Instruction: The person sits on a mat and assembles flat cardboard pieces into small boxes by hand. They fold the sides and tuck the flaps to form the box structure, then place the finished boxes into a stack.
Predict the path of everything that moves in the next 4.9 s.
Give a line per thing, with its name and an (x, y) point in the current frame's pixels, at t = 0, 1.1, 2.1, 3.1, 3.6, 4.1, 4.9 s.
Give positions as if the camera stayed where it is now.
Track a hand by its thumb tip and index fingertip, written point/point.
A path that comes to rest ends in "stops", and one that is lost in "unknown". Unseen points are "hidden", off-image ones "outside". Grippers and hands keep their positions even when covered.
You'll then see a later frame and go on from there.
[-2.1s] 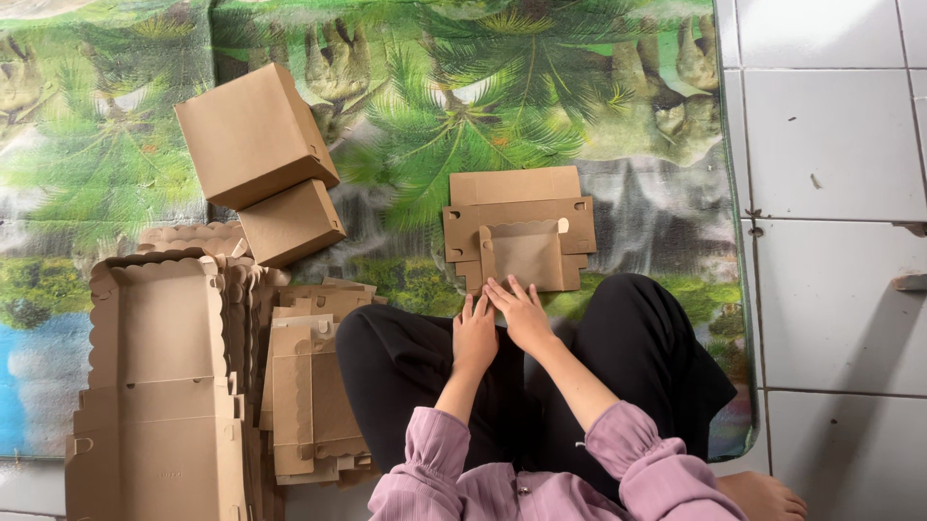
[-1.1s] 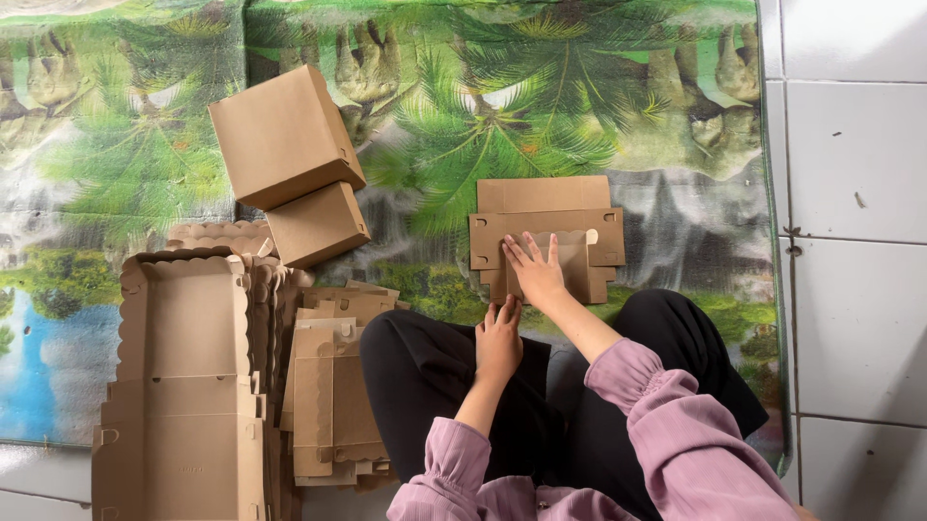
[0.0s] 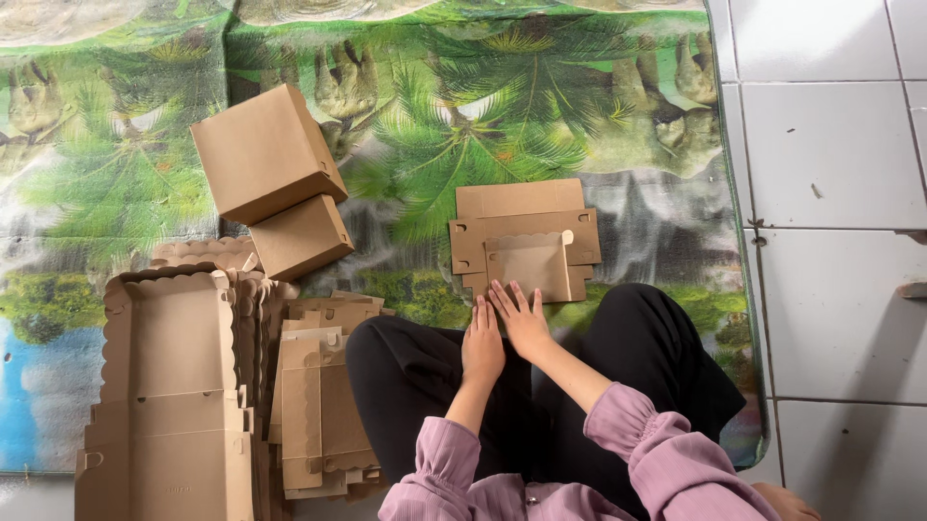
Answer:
right hand: (516, 321)/(491, 291) (508, 295)/(486, 266) (575, 283)/(552, 256) (553, 293)/(557, 239) (552, 286)/(555, 246) (550, 312)/(554, 264) (553, 321)/(553, 277)

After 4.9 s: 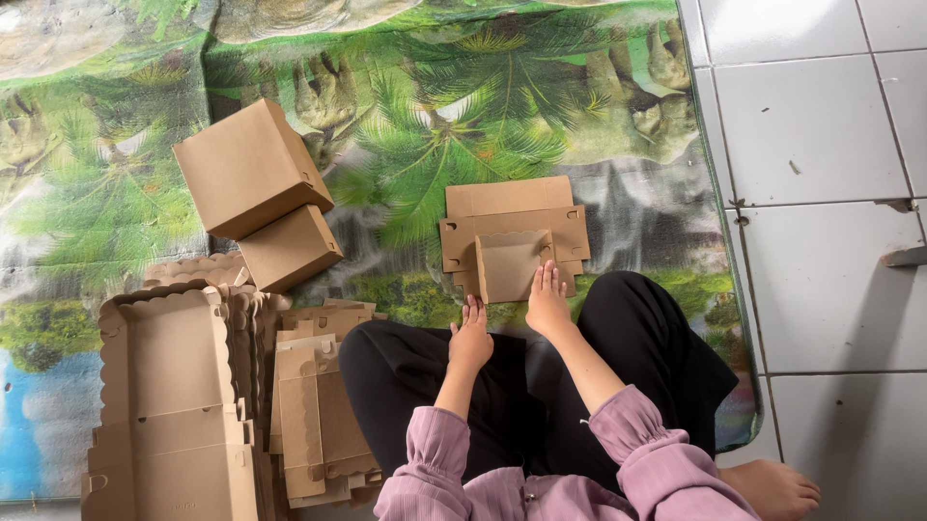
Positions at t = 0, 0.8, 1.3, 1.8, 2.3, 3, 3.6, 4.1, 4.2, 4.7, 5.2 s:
flat brown cardboard box blank: (514, 239) (514, 239) (514, 241) (514, 243) (510, 243) (483, 236) (487, 241) (486, 240) (485, 239) (504, 227) (503, 224)
left hand: (486, 338)/(480, 302) (486, 325)/(480, 302) (492, 318)/(476, 296) (487, 310)/(480, 299) (471, 307)/(472, 302) (476, 331)/(485, 307) (496, 342)/(502, 333) (507, 337)/(502, 335) (507, 332)/(500, 331) (514, 341)/(512, 308) (511, 340)/(512, 308)
right hand: (544, 312)/(541, 269) (547, 268)/(556, 263) (548, 266)/(552, 265) (560, 282)/(554, 264) (567, 282)/(551, 275) (558, 300)/(545, 304) (553, 318)/(545, 320) (531, 332)/(525, 330) (528, 327)/(525, 325) (523, 308)/(531, 300) (525, 343)/(509, 303)

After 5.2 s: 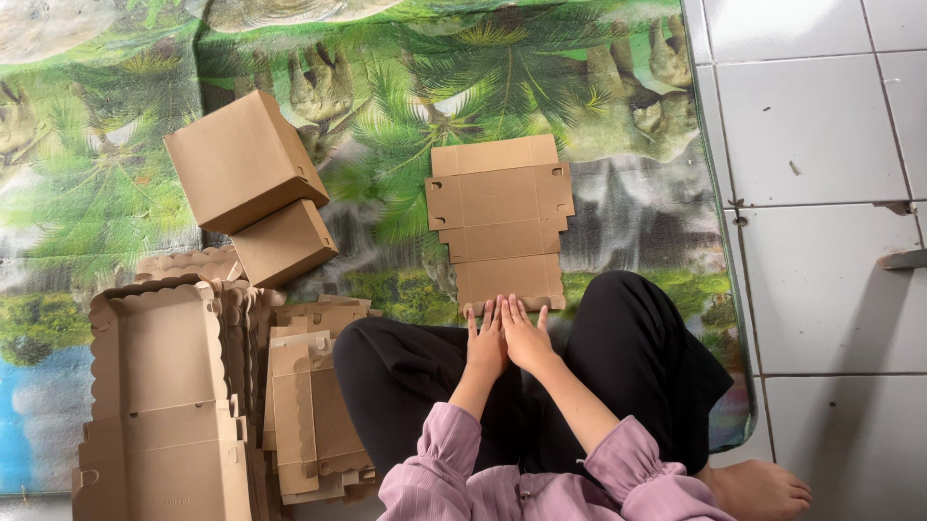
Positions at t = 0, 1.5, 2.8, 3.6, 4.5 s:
flat brown cardboard box blank: (501, 223) (500, 224) (502, 239) (481, 228) (496, 222)
left hand: (508, 340)/(509, 307) (479, 340)/(480, 306) (452, 321)/(438, 310) (467, 302)/(453, 300) (454, 306)/(435, 303)
right hand: (522, 343)/(506, 303) (524, 328)/(534, 289) (558, 164)/(564, 155) (546, 293)/(540, 310) (548, 290)/(551, 287)

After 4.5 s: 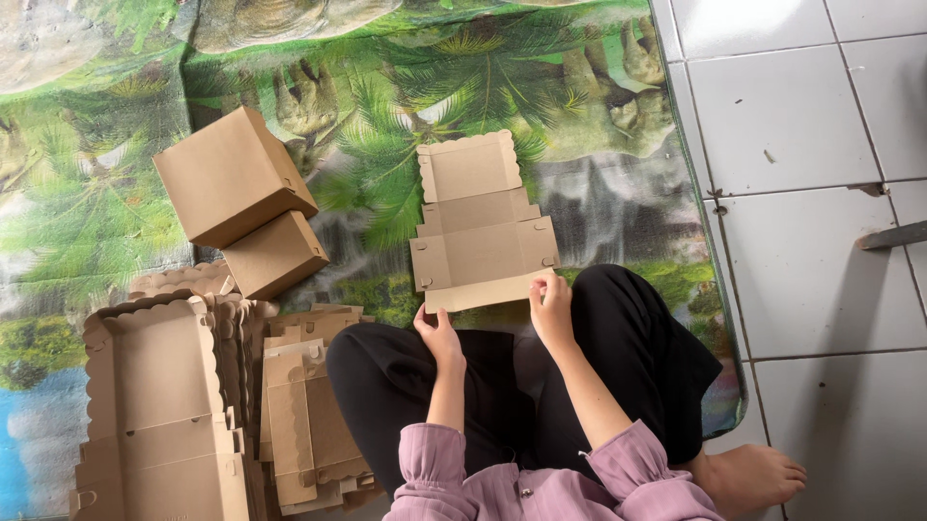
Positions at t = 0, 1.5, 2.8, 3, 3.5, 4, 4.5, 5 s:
left hand: (443, 308)/(425, 306) (486, 338)/(469, 301) (503, 342)/(511, 312) stops
right hand: (533, 286)/(536, 283) (525, 334)/(518, 289) (521, 333)/(511, 294) (521, 334)/(512, 295) (522, 338)/(520, 302) (523, 328)/(516, 287) (519, 314)/(516, 279) (522, 334)/(520, 293)

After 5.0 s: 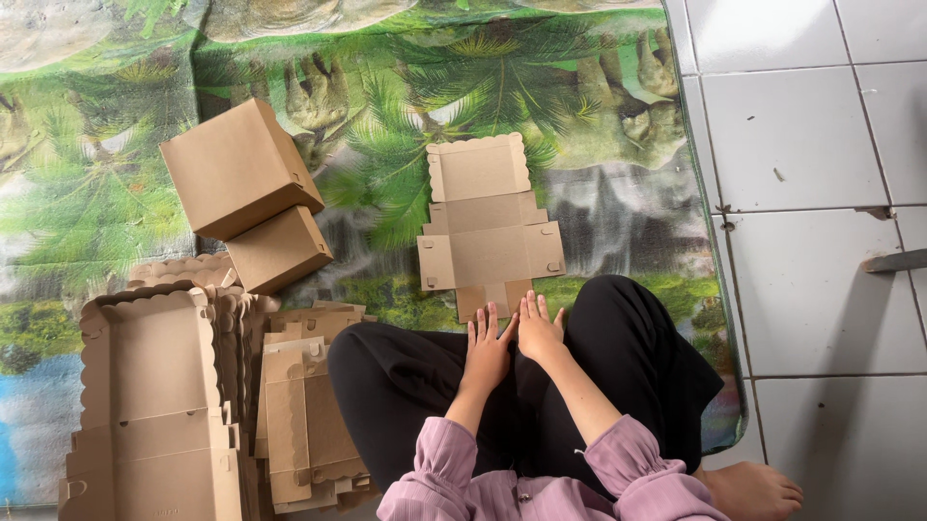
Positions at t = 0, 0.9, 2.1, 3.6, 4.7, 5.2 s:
flat brown cardboard box blank: (485, 229) (487, 228) (486, 232) (501, 220) stops
left hand: (504, 351)/(517, 315) (504, 351)/(516, 315) (493, 337)/(490, 316) (487, 336)/(491, 323) stops
right hand: (526, 342)/(525, 300) (530, 342)/(526, 302) (514, 345)/(484, 301) (505, 331)/(483, 305) (497, 320)/(480, 294) (504, 338)/(486, 315)

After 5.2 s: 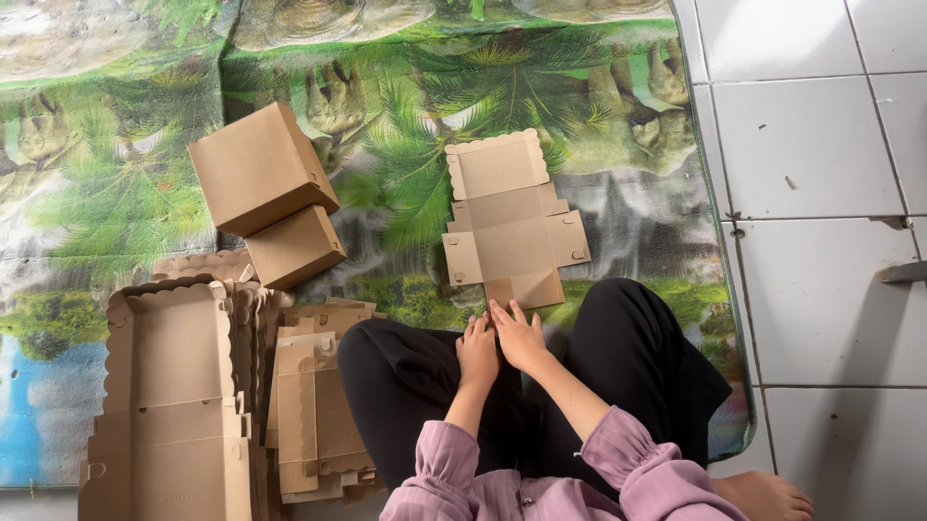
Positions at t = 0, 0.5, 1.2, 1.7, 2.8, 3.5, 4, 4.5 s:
flat brown cardboard box blank: (510, 223) (510, 223) (501, 219) (495, 221) (495, 220) (491, 243) stops
left hand: (490, 338)/(496, 320) (489, 342)/(493, 313) (489, 343)/(480, 302) (491, 349)/(482, 308) (489, 346)/(477, 305) (495, 347)/(507, 313) stops
right hand: (509, 336)/(492, 313) (549, 311)/(534, 279) (527, 341)/(521, 296) (516, 332)/(502, 310) (515, 296)/(522, 308) (533, 304)/(536, 307) (539, 315)/(561, 307) (520, 327)/(510, 296)

